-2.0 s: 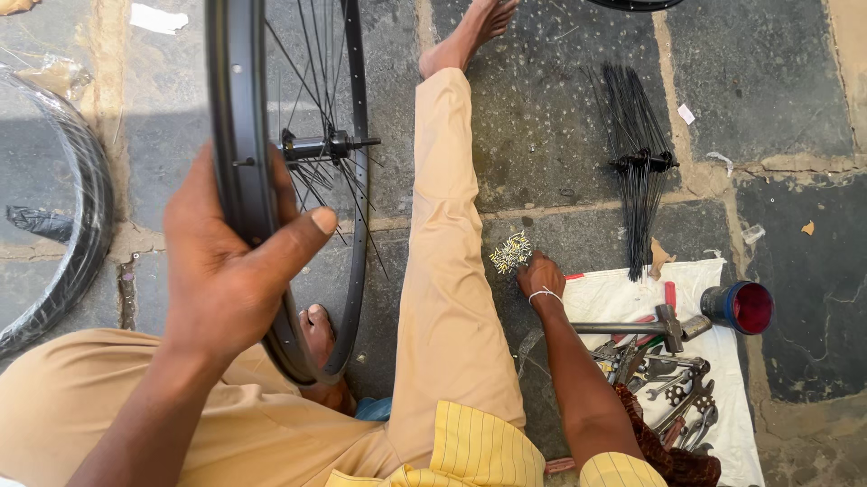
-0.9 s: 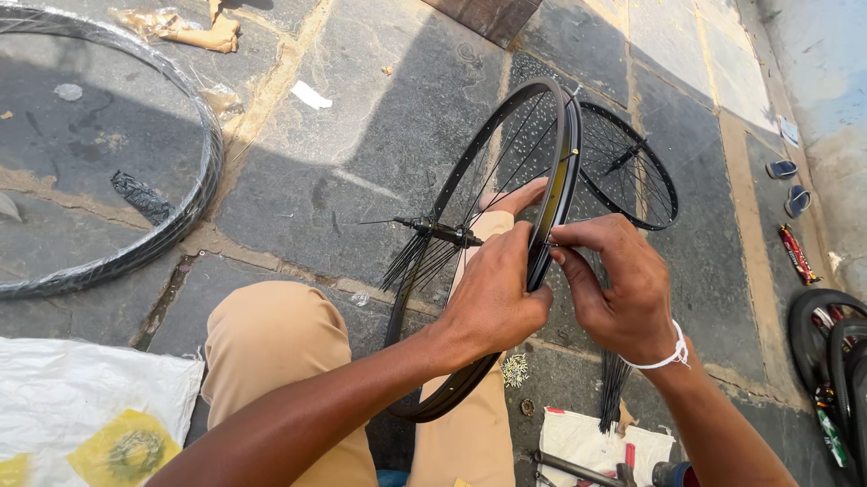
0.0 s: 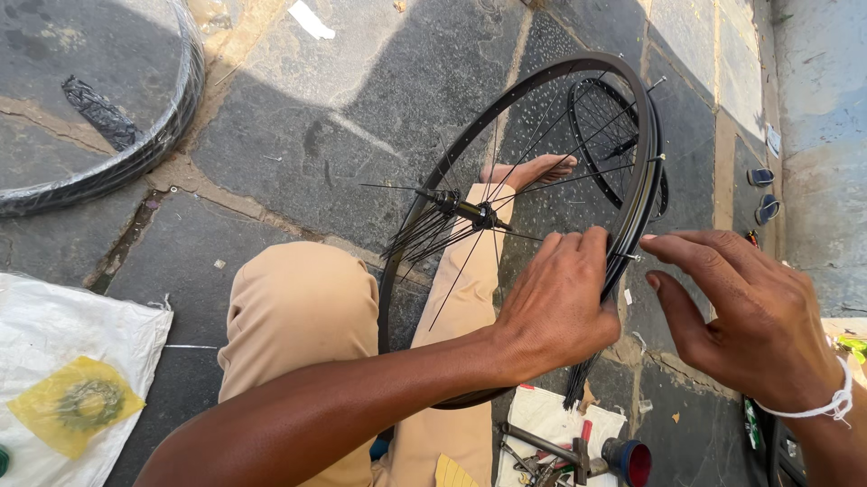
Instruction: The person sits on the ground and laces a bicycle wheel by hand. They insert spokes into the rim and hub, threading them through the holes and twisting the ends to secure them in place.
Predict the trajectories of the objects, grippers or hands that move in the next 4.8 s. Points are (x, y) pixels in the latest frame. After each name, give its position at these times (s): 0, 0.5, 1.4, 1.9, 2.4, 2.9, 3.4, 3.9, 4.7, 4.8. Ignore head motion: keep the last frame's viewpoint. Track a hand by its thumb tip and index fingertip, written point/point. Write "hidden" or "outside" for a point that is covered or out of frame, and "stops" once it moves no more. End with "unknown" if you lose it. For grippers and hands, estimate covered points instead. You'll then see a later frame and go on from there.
black bicycle wheel with hub and loose spokes: (504, 222) (508, 226) (516, 229) (538, 234) (527, 233) (551, 235) (545, 223) (539, 222) (553, 248) (549, 248)
left hand: (598, 305)/(593, 273) (602, 315)/(601, 271) (599, 313)/(594, 272) (595, 296)/(596, 260) (508, 308)/(496, 272) (537, 305)/(530, 267) (531, 292)/(519, 264) (541, 294)/(527, 263) (569, 320)/(561, 280) (569, 322)/(561, 284)
right hand: (659, 284)/(653, 241) (649, 285)/(655, 264) (657, 286)/(637, 262) (620, 273)/(631, 258) (489, 259)/(496, 247) (490, 259)/(505, 242) (477, 389)/(480, 387) (459, 379)/(467, 384) (591, 289)/(595, 250) (591, 292)/(595, 253)

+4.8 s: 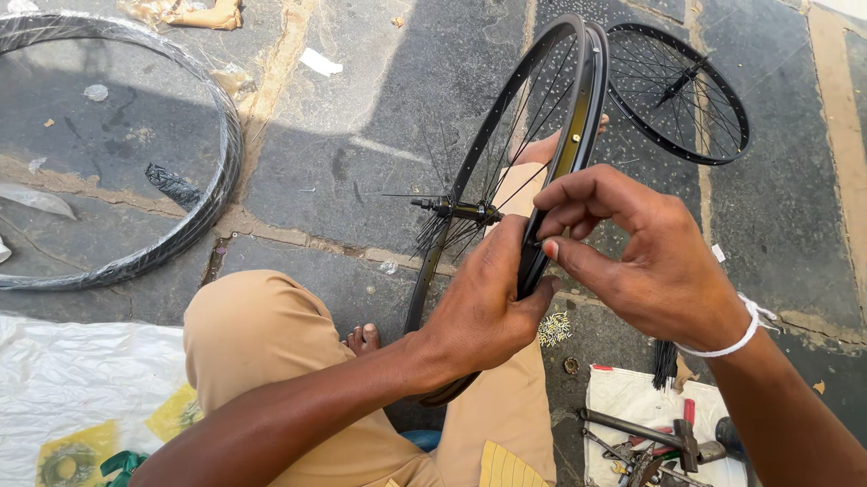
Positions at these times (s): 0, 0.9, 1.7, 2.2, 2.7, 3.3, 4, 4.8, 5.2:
black bicycle wheel with hub and loose spokes: (499, 212) (504, 232) (532, 224) (517, 230) (518, 239) (495, 225) (526, 183) (528, 189) (527, 200)
left hand: (551, 286)/(530, 246) (445, 273)/(442, 230) (449, 264)/(439, 224) (452, 302)/(458, 232) (459, 299)/(459, 238) (452, 357)/(426, 310) (512, 279)/(482, 242) (519, 298)/(503, 226) (511, 281)/(496, 245)
right hand: (550, 250)/(543, 205) (439, 273)/(409, 277) (458, 284)/(424, 269) (463, 273)/(439, 293) (479, 270)/(457, 294) (440, 295)/(435, 294) (440, 243)/(448, 242) (514, 247)/(493, 233) (536, 302)/(541, 291)

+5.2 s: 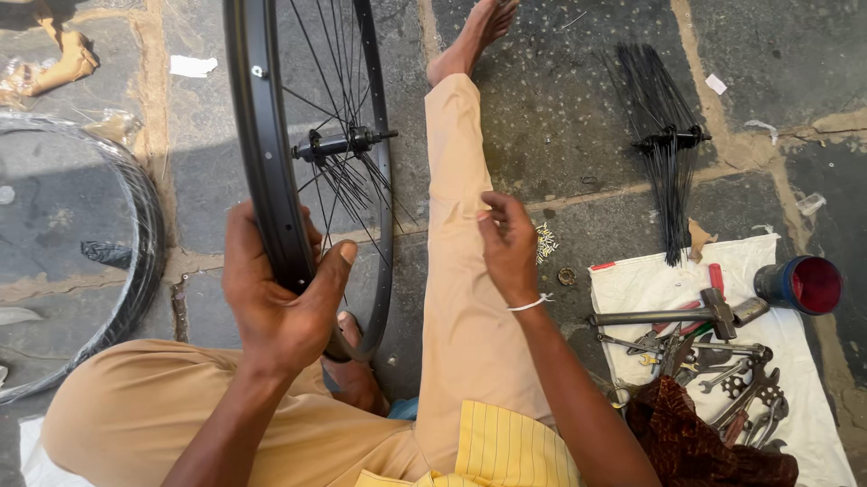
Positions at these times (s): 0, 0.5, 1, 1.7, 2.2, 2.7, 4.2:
black bicycle wheel with hub and loose spokes: (322, 146) (324, 151) (308, 177) (265, 211) (274, 208) (275, 205) (366, 178)
left hand: (355, 247)/(306, 219) (359, 263)/(315, 236) (372, 265)/(336, 231) (371, 269)/(336, 239) (371, 267)/(341, 234) (368, 262)/(340, 238) (240, 307)/(235, 272)
right hand: (485, 217)/(489, 202) (548, 259)/(556, 260) (522, 174)/(513, 171) (327, 248)/(277, 202) (337, 253)/(343, 228) (320, 259)/(319, 233) (286, 321)/(260, 286)

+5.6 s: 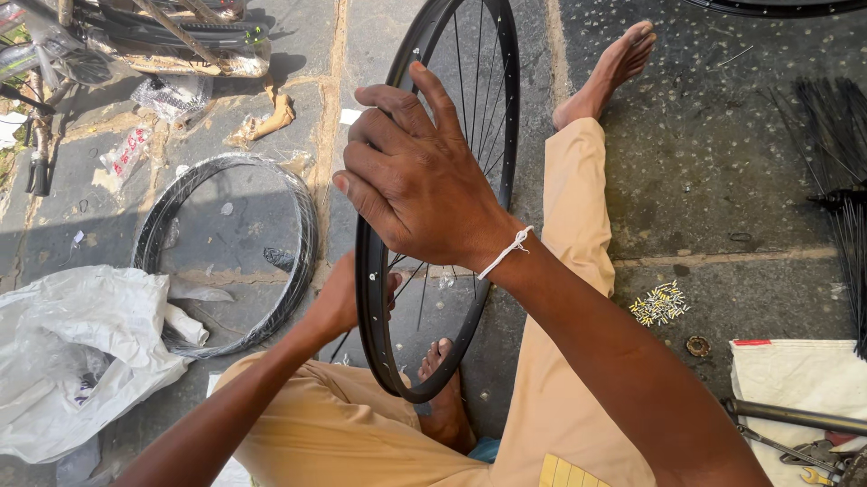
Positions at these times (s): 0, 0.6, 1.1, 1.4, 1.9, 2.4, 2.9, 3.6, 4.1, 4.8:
black bicycle wheel with hub and loose spokes: (439, 196) (427, 225) (384, 222) (374, 241) (375, 247) (363, 281) (333, 294) (390, 263) (413, 257) (422, 255)
left hand: (390, 281)/(382, 287) (369, 207)/(378, 233) (408, 318)/(363, 299) (387, 321)/(349, 319) (404, 321)/(371, 316) (410, 330)/(380, 320) (398, 326)/(376, 300) (340, 342)/(350, 311) (317, 360)/(311, 315) (312, 363)/(313, 315)
right hand: (339, 184)/(356, 175) (349, 173)/(365, 166) (583, 196)/(607, 169) (663, 352)/(672, 351) (634, 319)/(645, 323) (620, 297)/(622, 308) (354, 336)/(333, 289) (409, 307)/(387, 299) (355, 376)/(335, 333) (336, 349)/(312, 347)

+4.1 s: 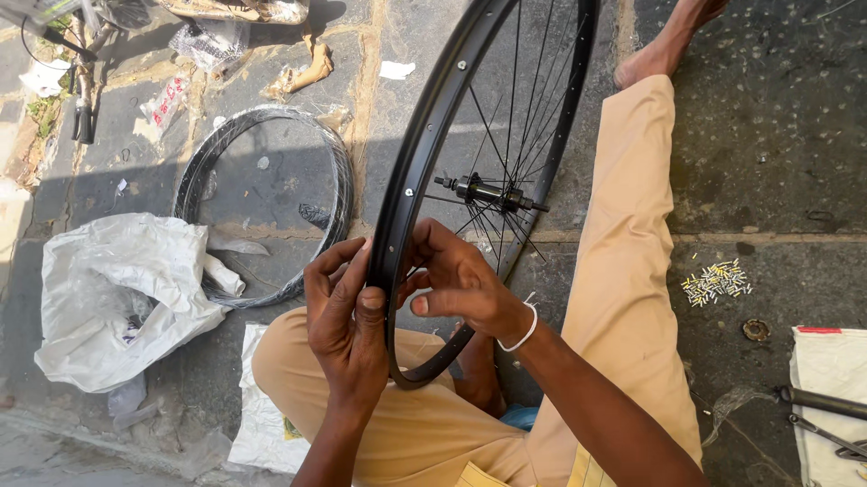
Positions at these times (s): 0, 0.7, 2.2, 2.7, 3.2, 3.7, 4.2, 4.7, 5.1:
black bicycle wheel with hub and loose spokes: (481, 187) (487, 189) (463, 195) (463, 170) (466, 209) (454, 231) (458, 231) (466, 185) (445, 148)
left hand: (378, 290)/(372, 244) (374, 293)/(372, 245) (315, 325)/(353, 340) (326, 307)/(365, 318) (341, 261)/(380, 251) (390, 278)/(402, 231) (412, 362)/(404, 299) (464, 297)/(438, 272) (459, 282)/(435, 251)
right hand: (417, 308)/(396, 264) (394, 284)/(368, 280) (548, 185)/(552, 180) (591, 167)/(594, 155) (435, 251)/(434, 265) (457, 244)/(452, 263) (533, 228)/(532, 224) (492, 204)/(515, 191) (515, 192)/(512, 204)

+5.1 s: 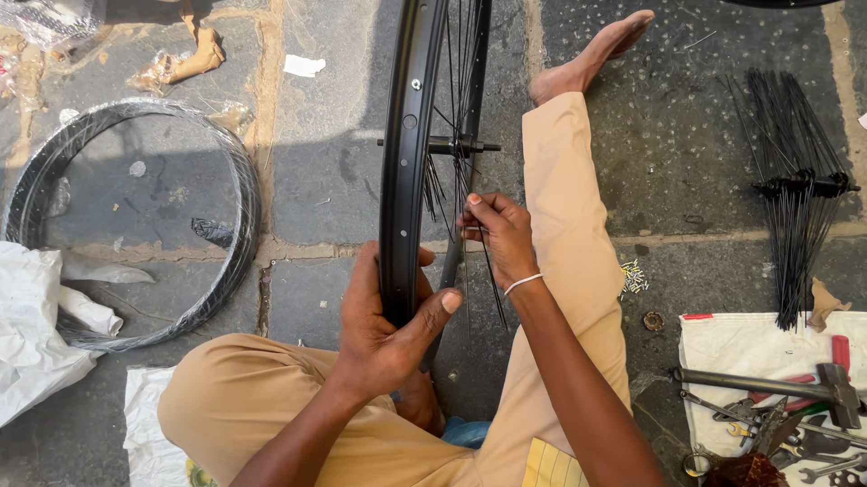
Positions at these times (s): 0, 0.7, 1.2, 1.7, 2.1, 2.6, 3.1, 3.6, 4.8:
black bicycle wheel with hub and loose spokes: (433, 146) (444, 136) (433, 140) (434, 144) (432, 155) (461, 182) (421, 182) (412, 207) (390, 227)
left hand: (452, 293)/(422, 260) (476, 308)/(434, 239) (455, 289)/(417, 243) (442, 284)/(409, 244) (451, 289)/(413, 233) (479, 313)/(458, 259) (419, 279)/(382, 260) (439, 304)/(411, 291) (458, 298)/(436, 278)
right hand: (475, 198)/(470, 210) (450, 251)/(441, 220) (454, 175)/(458, 186) (465, 192)/(451, 194) (483, 223)/(506, 183) (452, 240)/(441, 203) (646, 286)/(653, 281) (622, 299)/(627, 299) (443, 297)/(422, 244)

